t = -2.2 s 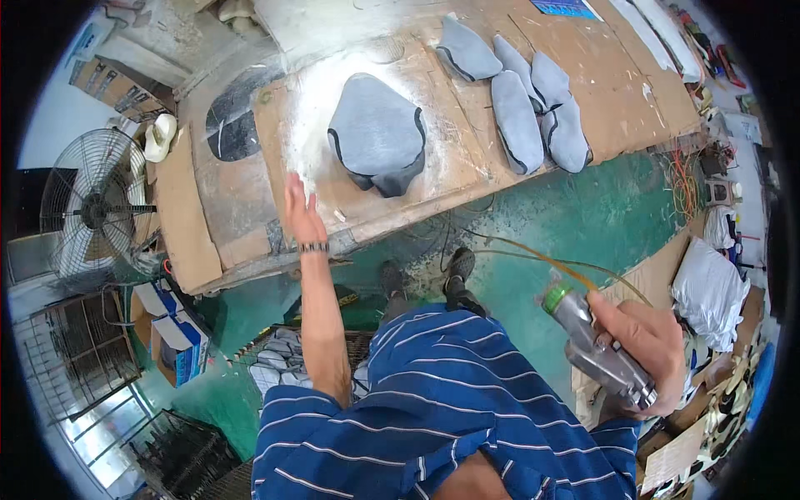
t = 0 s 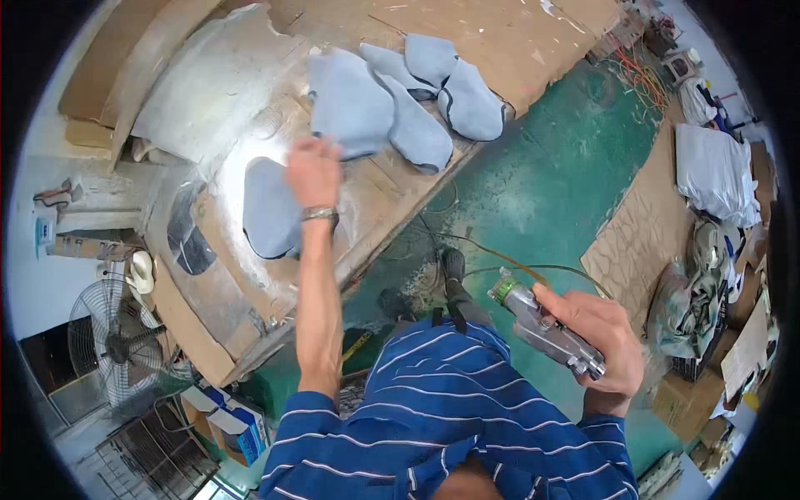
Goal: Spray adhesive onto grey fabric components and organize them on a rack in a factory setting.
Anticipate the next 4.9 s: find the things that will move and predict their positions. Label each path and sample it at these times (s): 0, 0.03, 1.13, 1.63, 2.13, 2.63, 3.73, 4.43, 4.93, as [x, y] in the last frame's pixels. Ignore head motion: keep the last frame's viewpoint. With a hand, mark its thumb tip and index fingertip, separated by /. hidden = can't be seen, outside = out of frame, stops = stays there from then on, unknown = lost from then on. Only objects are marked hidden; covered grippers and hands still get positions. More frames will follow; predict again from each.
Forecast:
metal spray gun with green collar: [546, 329] [548, 333] [339, 388] [273, 484] outside [416, 470] [417, 382] [420, 408] [493, 378]
grey fabric shoe upper: [350, 102] [356, 111] [368, 138] stops
grey fabric shoe upper: [270, 206] [270, 206] [270, 206] [270, 206] [260, 222] [270, 212] [250, 224] stops
left hand: [332, 151]/[319, 140] [351, 160]/[336, 146] [370, 355]/[372, 353] [328, 322]/[326, 317] [248, 245]/[240, 234] [264, 239]/[253, 225] [282, 323]/[285, 312] [285, 312]/[286, 304] [266, 243]/[255, 234]
right hand: [552, 356]/[543, 287] [551, 356]/[541, 289] [361, 391]/[293, 335] [296, 484]/[235, 453] outside/[318, 489] [429, 474]/[401, 441] [427, 387]/[372, 331] [434, 399]/[372, 354] [500, 380]/[462, 321]

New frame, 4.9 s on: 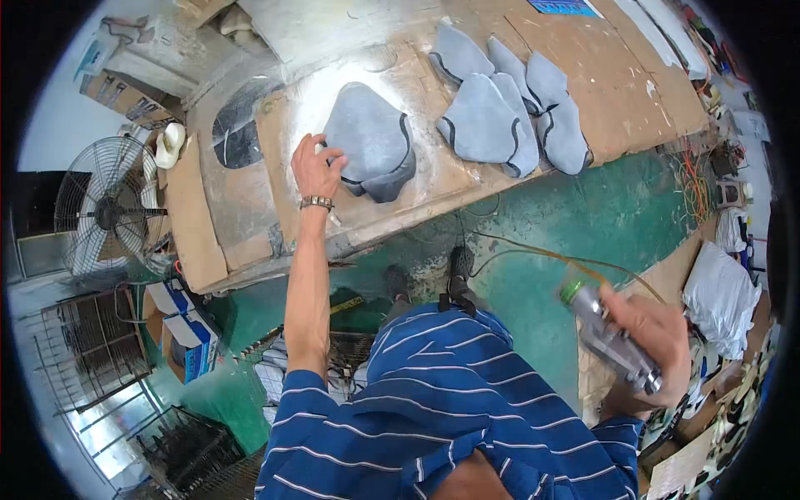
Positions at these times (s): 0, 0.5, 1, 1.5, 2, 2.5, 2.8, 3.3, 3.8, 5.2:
metal spray gun with green collar: [610, 337] [609, 308] [587, 258] [442, 278] [353, 263] [400, 281] [487, 314] [532, 315] [351, 380] [522, 412]
grey fabric shoe upper: [368, 131] [366, 129] [364, 117] [231, 70] [221, 145] stops
left hand: [346, 162]/[339, 148] [347, 173]/[341, 163] [342, 147]/[339, 138] [202, 73]/[198, 70] [219, 176]/[206, 164] [284, 248]/[281, 239] [323, 291]/[321, 285] [342, 313]/[342, 307] [340, 299]/[338, 293] [347, 149]/[343, 132]
right hand: [600, 348]/[618, 279] [597, 321]/[606, 250] [580, 284]/[581, 204] [441, 316]/[441, 230] [352, 294]/[353, 220] [391, 315]/[413, 224] [490, 335]/[495, 248] [526, 339]/[527, 252] [367, 392]/[330, 319] [519, 422]/[531, 369]

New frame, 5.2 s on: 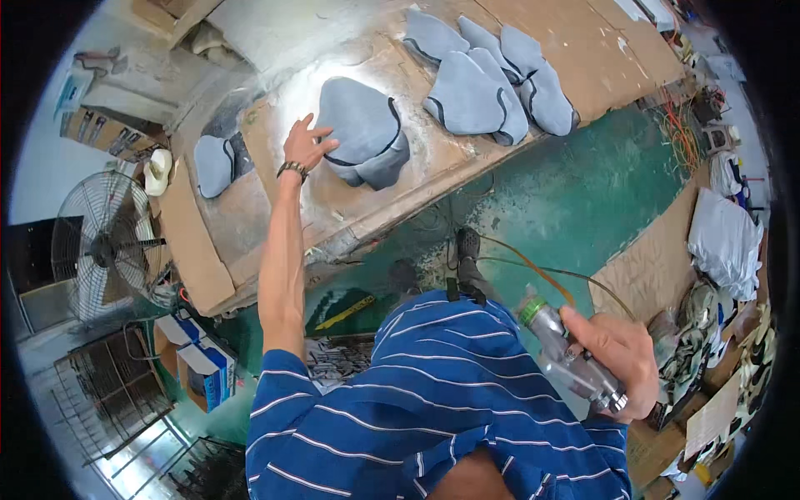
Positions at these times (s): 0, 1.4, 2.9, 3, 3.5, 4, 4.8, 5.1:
metal spray gun with green collar: [571, 356] [578, 215] [638, 262] [636, 275] [595, 270] [477, 278] [502, 298] [511, 340]
grey fabric shoe upper: [358, 120] [325, 102] [361, 112] [361, 106] [321, 104] [192, 203] stops
left hand: [337, 143]/[330, 129] [350, 287]/[348, 282] [337, 149]/[330, 143] [336, 135]/[330, 131] [291, 113]/[285, 109] [164, 181]/[162, 183] [308, 277]/[297, 267] [351, 298]/[347, 291]
right hand: [568, 371]/[572, 305] [585, 250]/[560, 162] [633, 276]/[630, 212] [630, 291]/[625, 223] [600, 298]/[593, 222] [491, 300]/[459, 240] [499, 330]/[495, 238] [504, 364]/[506, 286]

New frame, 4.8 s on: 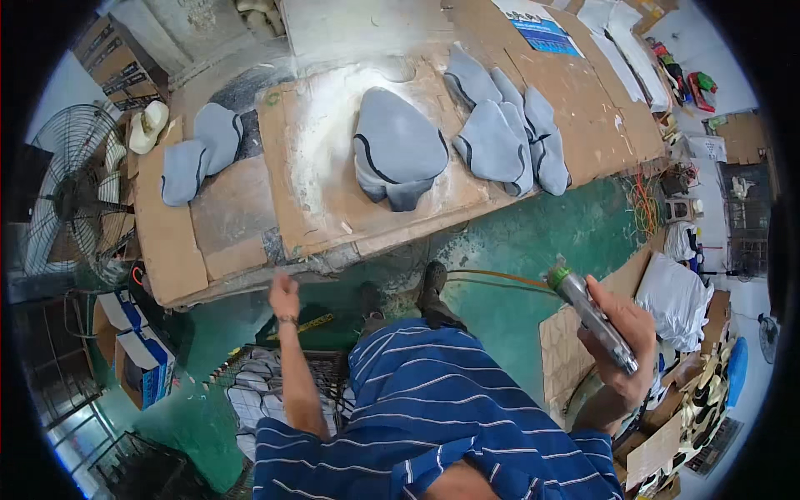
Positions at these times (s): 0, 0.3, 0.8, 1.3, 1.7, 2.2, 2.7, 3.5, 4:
metal spray gun with green collar: [592, 320] [595, 349] [530, 406] [473, 452] [553, 413] [621, 343] [641, 285] [642, 255] [644, 286]
left hand: [293, 284]/[282, 271] [331, 313]/[327, 305] [329, 285]/[327, 274] [345, 301]/[343, 292] [348, 300]/[345, 293] [370, 169]/[359, 155] [359, 175]/[346, 163] [331, 251]/[319, 245] [355, 211]/[343, 204]
right hand: [585, 343]/[594, 279] [588, 367]/[594, 312] [524, 408]/[539, 366] [481, 455]/[478, 421] [539, 427]/[560, 382] [618, 361]/[624, 317] [642, 297]/[637, 258] [642, 271]/[638, 221] [647, 292]/[639, 254]

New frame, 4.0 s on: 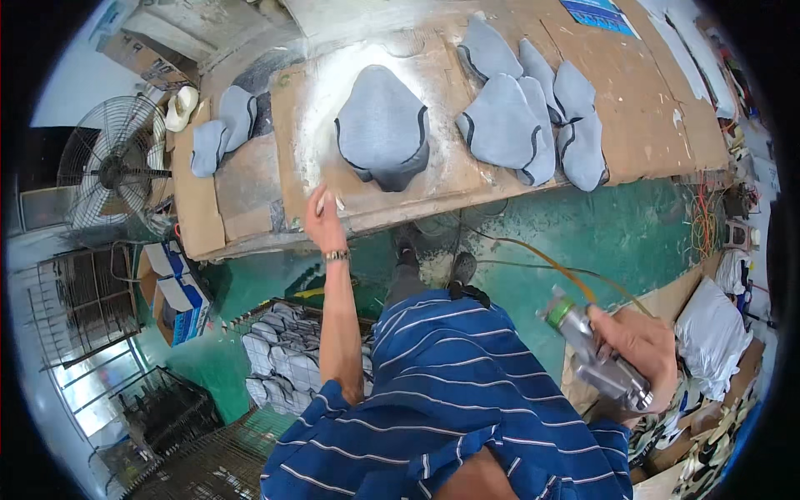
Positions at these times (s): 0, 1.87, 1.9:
metal spray gun with green collar: [598, 352] [402, 319] [399, 317]
grey fabric shoe upper: [380, 119] [185, 181] [181, 183]
left hand: [326, 193]/[318, 185] [165, 174]/[161, 172] [160, 178]/[156, 176]
right hand: [599, 363]/[607, 299] [413, 348]/[403, 290] [408, 344]/[398, 287]

